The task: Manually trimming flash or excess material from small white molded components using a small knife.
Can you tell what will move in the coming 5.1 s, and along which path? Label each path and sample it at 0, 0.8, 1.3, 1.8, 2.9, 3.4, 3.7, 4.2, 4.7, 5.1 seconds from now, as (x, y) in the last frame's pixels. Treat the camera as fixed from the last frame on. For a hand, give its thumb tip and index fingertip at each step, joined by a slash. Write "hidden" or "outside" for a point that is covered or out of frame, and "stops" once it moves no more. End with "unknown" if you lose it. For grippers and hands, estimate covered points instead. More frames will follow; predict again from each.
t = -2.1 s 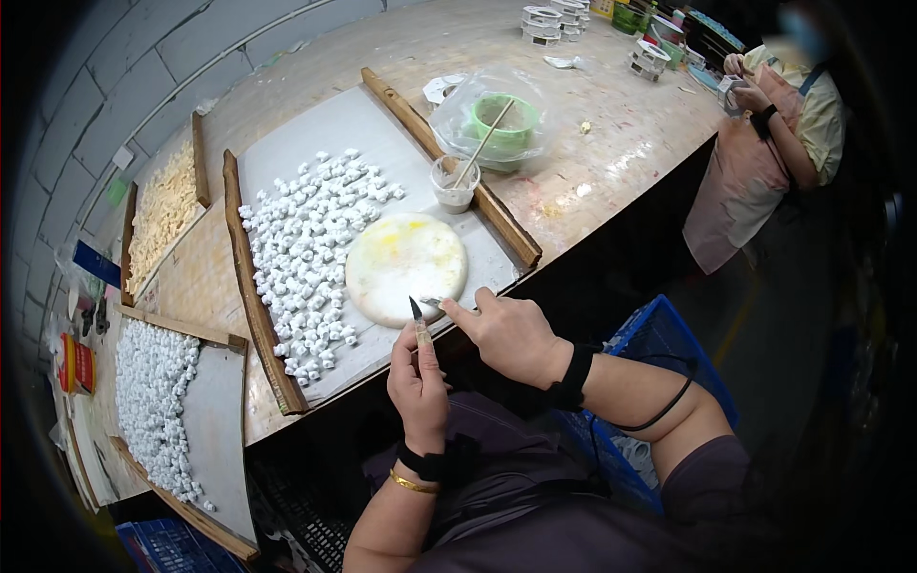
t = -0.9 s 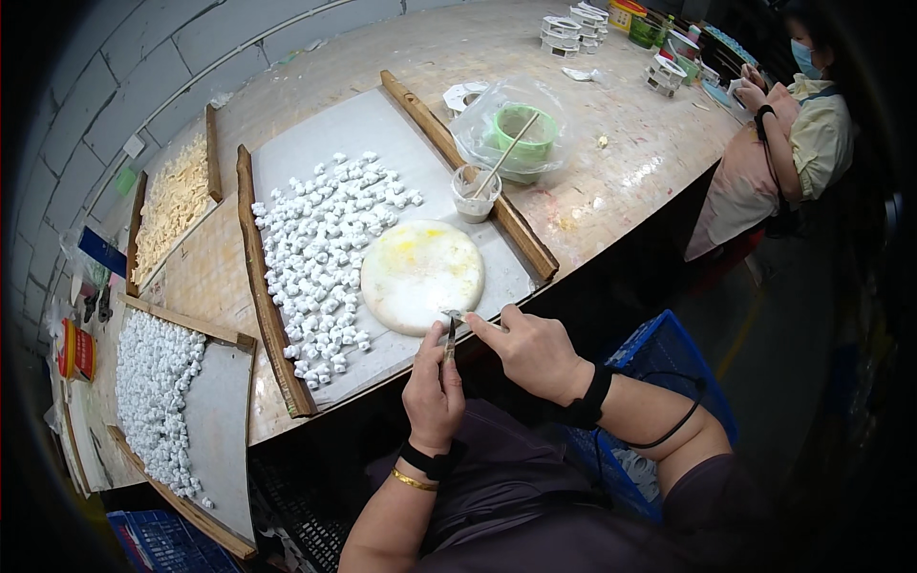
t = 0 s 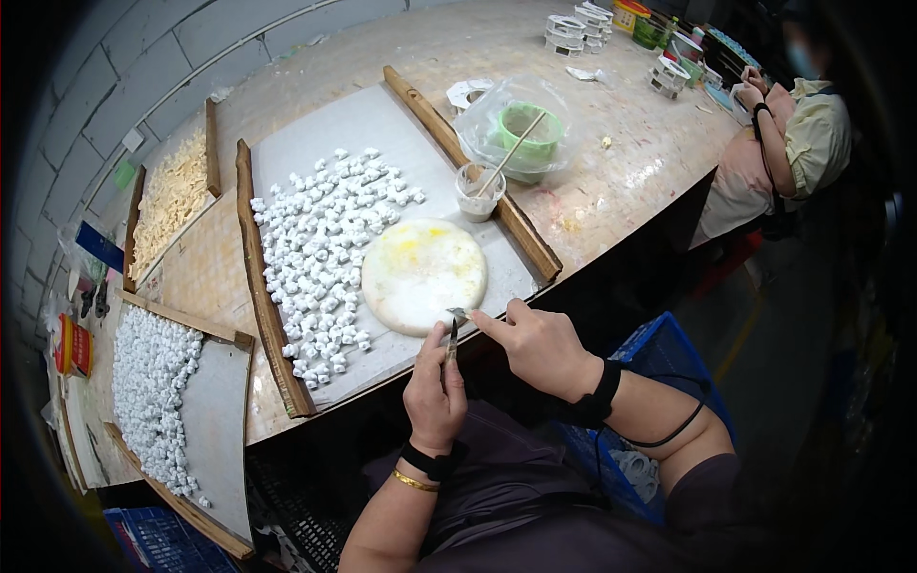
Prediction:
small knife with pale handle: (466, 315) (459, 305) (455, 319) (448, 305) (457, 305) (450, 288) (452, 290) (450, 297) (460, 299) (462, 305)
right hand: (510, 336)/(479, 314) (503, 325)/(472, 306) (499, 337)/(470, 320) (489, 325)/(459, 307) (499, 326)/(471, 307) (489, 306)/(461, 289) (490, 307)/(462, 291) (488, 314)/(461, 299) (501, 319)/(474, 302) (504, 327)/(476, 308)

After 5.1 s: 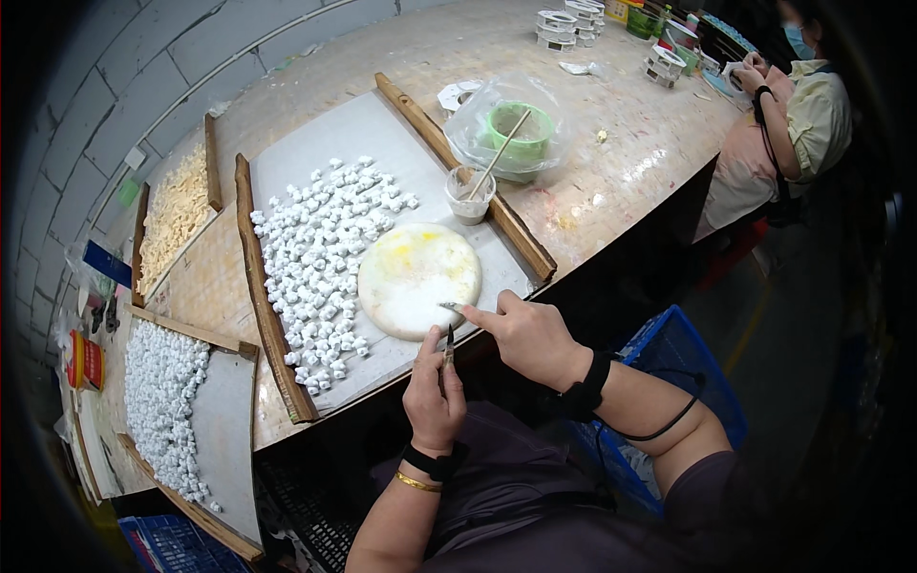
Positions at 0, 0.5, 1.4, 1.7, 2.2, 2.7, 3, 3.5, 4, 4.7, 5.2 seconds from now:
small knife with pale handle: (457, 308) (451, 295) (452, 307) (448, 300) (454, 277) (492, 284) (529, 289) (533, 296) (538, 303) (540, 306) (544, 309)
right hand: (500, 328)/(471, 310) (489, 316)/(465, 296) (495, 326)/(466, 309) (490, 320)/(461, 303) (490, 300)/(464, 284) (517, 310)/(502, 286) (543, 307)/(537, 290) (538, 299)/(534, 323) (542, 308)/(544, 337) (548, 315)/(554, 342) (552, 319)/(553, 341)

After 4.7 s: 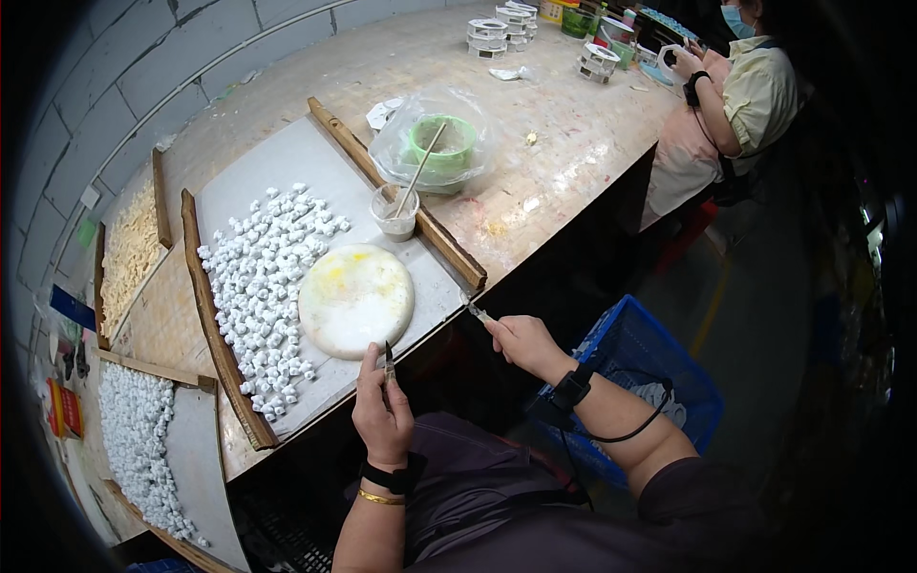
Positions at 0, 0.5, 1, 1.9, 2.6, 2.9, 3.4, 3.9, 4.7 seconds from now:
small knife with cream wrapped handle: (390, 367) (390, 367) (392, 367) (391, 367) (392, 365) (391, 364) (390, 366) (376, 364) (414, 425)
small knife with pale handle: (480, 314) (483, 317) (480, 320) (482, 313) (489, 316) (494, 322) (491, 316) (513, 246) (486, 252)
left hand: (388, 378)/(386, 367) (391, 379)/(389, 371) (391, 379)/(388, 371) (390, 380)/(389, 371) (393, 379)/(387, 367) (394, 378)/(389, 369) (388, 378)/(387, 367) (379, 376)/(377, 367) (386, 407)/(403, 399)
right hand: (489, 322)/(499, 347) (493, 326)/(498, 347) (491, 332)/(495, 349) (491, 322)/(492, 326) (506, 330)/(504, 319) (510, 336)/(509, 324) (504, 331)/(503, 319) (518, 264)/(519, 248) (434, 445)/(414, 438)

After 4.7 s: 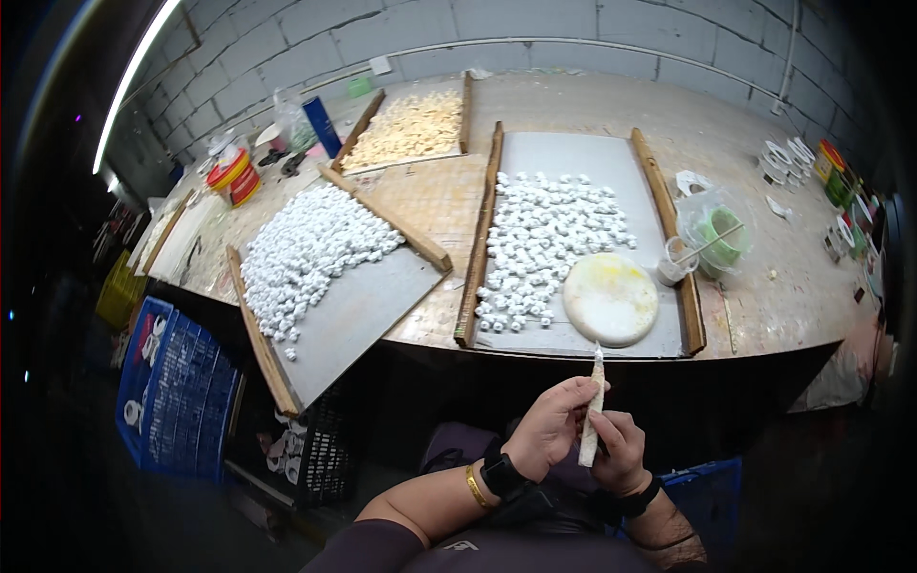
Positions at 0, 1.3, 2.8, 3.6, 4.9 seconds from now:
small knife with cream wrapped handle: (593, 408) hidden (592, 405) (588, 403) (763, 335)
left hand: (588, 381)/(601, 385) (497, 380)/(508, 386) (476, 565)/(482, 563) (410, 523)/(413, 523) (453, 435)/(457, 435)
right hand: (587, 434)/(591, 416) (566, 393)/(567, 374) (571, 405)/(571, 390) (566, 417)/(577, 398) (777, 317)/(759, 317)

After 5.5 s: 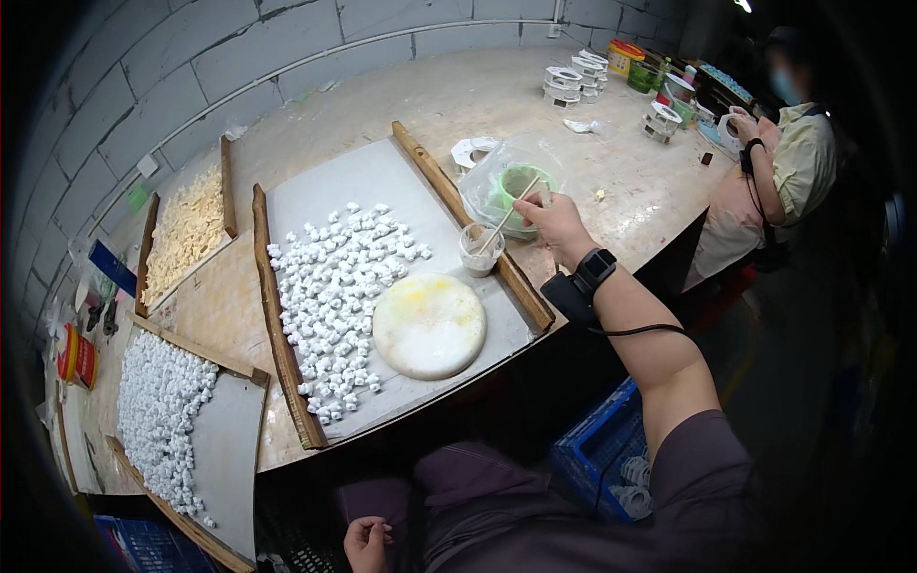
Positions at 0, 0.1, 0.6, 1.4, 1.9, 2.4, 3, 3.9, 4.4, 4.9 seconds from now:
small knife with cream wrapped handle: (546, 201) (539, 199) (531, 193) (561, 191) (555, 196) (588, 189) (564, 208) (569, 212) (498, 257) (356, 345)
thin wooden stirring stick: (509, 213) (506, 213) (505, 210) (519, 219) (513, 215) (532, 208) (522, 223) (517, 231) stops
left hand: (380, 522)/(382, 520) (380, 522)/(382, 519) (382, 522)/(384, 517) (397, 515)/(399, 511) (384, 523)/(386, 520) (382, 523)/(385, 519) (381, 524)/(381, 517) (386, 520)/(388, 514) (374, 529)/(376, 522) (277, 548)/(274, 539)
right hand: (514, 204)/(518, 207) (509, 206)/(513, 210) (509, 196)/(512, 198) (541, 196)/(540, 197) (532, 194)/(531, 197) (560, 188)/(556, 191) (540, 204)/(541, 208) (544, 210)/(544, 215) (541, 262)/(541, 262) (336, 374)/(341, 375)

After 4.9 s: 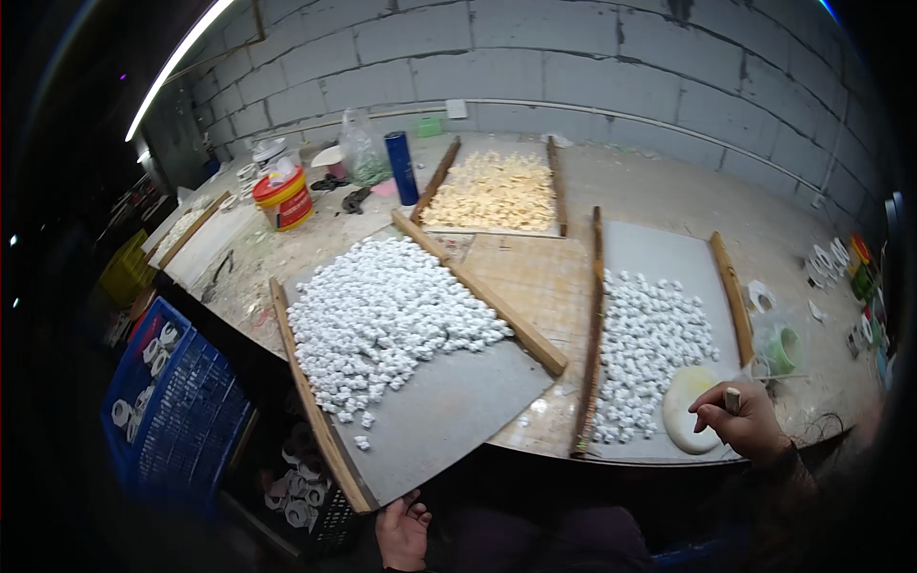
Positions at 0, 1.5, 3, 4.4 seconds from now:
small knife with cream wrapped handle: (732, 400) (548, 370) (578, 344) (551, 339)
wood-edged tray densely piled with white components: (410, 350) (325, 334) (312, 294) (312, 294)
left hand: (407, 502)/(411, 493) (204, 391)/(206, 391) (444, 219)/(444, 216) (464, 237)/(459, 227)
right hand: (703, 411)/(698, 414) (616, 340)/(568, 349) (573, 339)/(564, 340) (546, 345)/(544, 344)

